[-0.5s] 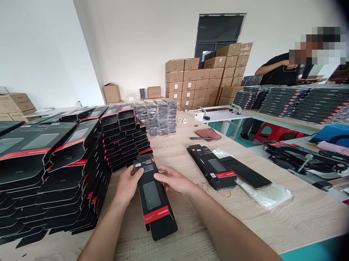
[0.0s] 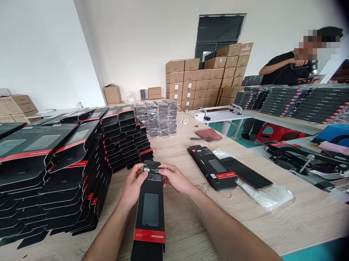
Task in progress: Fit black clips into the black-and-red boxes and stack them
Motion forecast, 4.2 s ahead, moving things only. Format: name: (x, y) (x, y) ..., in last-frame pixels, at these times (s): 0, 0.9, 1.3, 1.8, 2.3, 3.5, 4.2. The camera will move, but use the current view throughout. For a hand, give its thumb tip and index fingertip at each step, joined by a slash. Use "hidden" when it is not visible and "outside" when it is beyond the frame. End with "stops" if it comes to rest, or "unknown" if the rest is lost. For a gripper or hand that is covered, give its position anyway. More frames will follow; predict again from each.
black-and-red box: (151, 210) (151, 219) (146, 213) (154, 188) (167, 160) (156, 147) (156, 147)
black-and-red box: (214, 165) (214, 165) (214, 165) (214, 165) (214, 165) hidden (141, 149)
left hand: (147, 170)/(148, 167) (152, 177)/(152, 164) (147, 172)/(150, 165) (139, 165)/(135, 159) (137, 163)/(129, 155) (152, 172)/(160, 174) (148, 176)/(148, 170)
right hand: (157, 169)/(155, 172) (161, 170)/(163, 172) (160, 167)/(151, 168) (159, 178)/(153, 160) (173, 159)/(170, 152) unknown

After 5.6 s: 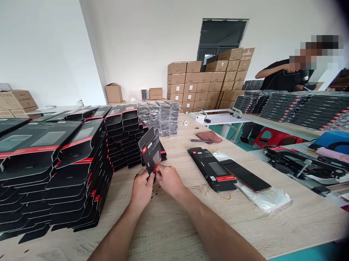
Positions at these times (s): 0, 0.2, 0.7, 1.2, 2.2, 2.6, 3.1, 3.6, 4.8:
black-and-red box: (151, 151) (146, 151) (145, 178) (151, 188) (152, 190) (164, 191) (157, 194) (155, 209) (157, 218)
left hand: (154, 173)/(157, 177) (155, 174)/(158, 176) (140, 167)/(155, 167) (154, 172)/(161, 177) (151, 174)/(167, 180) (154, 171)/(162, 178) (149, 169)/(148, 170) (152, 170)/(151, 166) (161, 182)/(160, 168)
right hand: (158, 173)/(155, 175) (157, 172)/(154, 172) (153, 184)/(158, 191) (162, 170)/(163, 154) (178, 161)/(173, 157) (166, 165)/(163, 162) (158, 176)/(156, 170) (161, 170)/(159, 169) (166, 173)/(166, 173)

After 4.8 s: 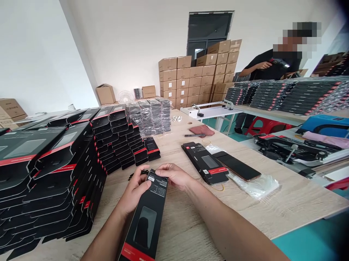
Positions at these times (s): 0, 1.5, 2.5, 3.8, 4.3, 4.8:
black-and-red box: (147, 217) (141, 173) hidden (150, 143) stops
black-and-red box: (206, 162) (206, 162) (206, 162) (121, 141) (125, 141) (130, 142)
pile of small black clips: (130, 177) (130, 177) (130, 177) (134, 179) (137, 183) (150, 185)
left hand: (152, 180)/(150, 166) (124, 163)/(119, 160) (132, 167)/(125, 157) (127, 163)/(128, 158) (128, 164)/(129, 160) (133, 167)/(135, 162)
right hand: (156, 171)/(158, 171) (149, 182)/(151, 154) unknown

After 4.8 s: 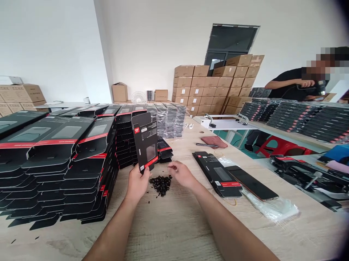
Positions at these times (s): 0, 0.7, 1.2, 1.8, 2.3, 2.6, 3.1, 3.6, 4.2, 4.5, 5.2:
black-and-red box: (146, 142) (154, 150) (154, 148) (161, 148) (158, 176) (157, 186) (157, 192) (159, 191) (169, 188) (163, 179) (165, 202)
left hand: (150, 166)/(151, 162) (156, 173)/(158, 169) (160, 173)/(159, 169) (164, 174)/(164, 171) (158, 173)/(164, 170) (154, 170)/(165, 173) (160, 171)/(172, 181) (160, 173)/(171, 180) (160, 170)/(170, 183) (157, 167)/(159, 170) (158, 169)/(154, 160)
right hand: (167, 170)/(165, 170) (177, 180)/(171, 177) (172, 175)/(169, 176) (163, 175)/(160, 172) (166, 172)/(163, 179) (167, 171)/(169, 169) (169, 167)/(169, 158) (183, 158)/(179, 163) (173, 166)/(169, 165) (167, 177)/(161, 175) (166, 173)/(164, 161)

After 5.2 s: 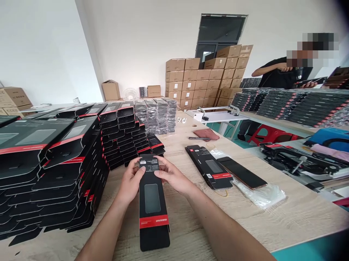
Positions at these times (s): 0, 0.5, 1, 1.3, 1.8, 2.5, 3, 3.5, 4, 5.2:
black-and-red box: (152, 202) (145, 213) (146, 215) (147, 214) (146, 213) (141, 164) (161, 131) (154, 137) stops
black-and-red box: (210, 165) (210, 165) (210, 165) (210, 165) (210, 165) (210, 165) (210, 165) (205, 166) (204, 155) (135, 150)
left hand: (146, 167)/(143, 158) (150, 173)/(152, 167) (153, 176)/(154, 164) (154, 177)/(155, 163) (151, 173)/(154, 163) (127, 158)/(122, 153) (138, 165)/(135, 153) (142, 168)/(143, 157) (146, 167)/(152, 168) (149, 171)/(150, 167)
right hand: (155, 171)/(153, 158) (160, 165)/(160, 165) (160, 166)/(162, 171) (159, 166)/(163, 172) (161, 163)/(156, 169) (159, 178)/(150, 157) (161, 141)/(164, 132) (199, 156)/(210, 156) (206, 147)/(206, 151) (166, 172)/(165, 174)

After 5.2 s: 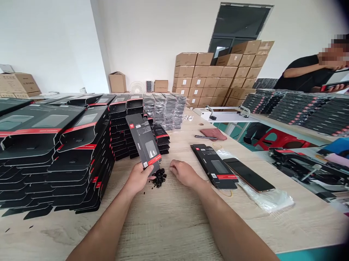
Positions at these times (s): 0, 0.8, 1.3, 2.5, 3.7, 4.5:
black-and-red box: (145, 143) (154, 139) (159, 146) (166, 189) (157, 197) (162, 206)
left hand: (155, 166)/(157, 161) (157, 163)/(162, 162) (159, 166)/(163, 163) (152, 160)/(168, 173) (154, 161)/(155, 159) (162, 171)/(163, 161)
right hand: (171, 168)/(170, 170) (158, 166)/(155, 164) (167, 157)/(168, 159) (170, 158)/(165, 160) (164, 159)/(162, 160) (168, 162)/(168, 167)

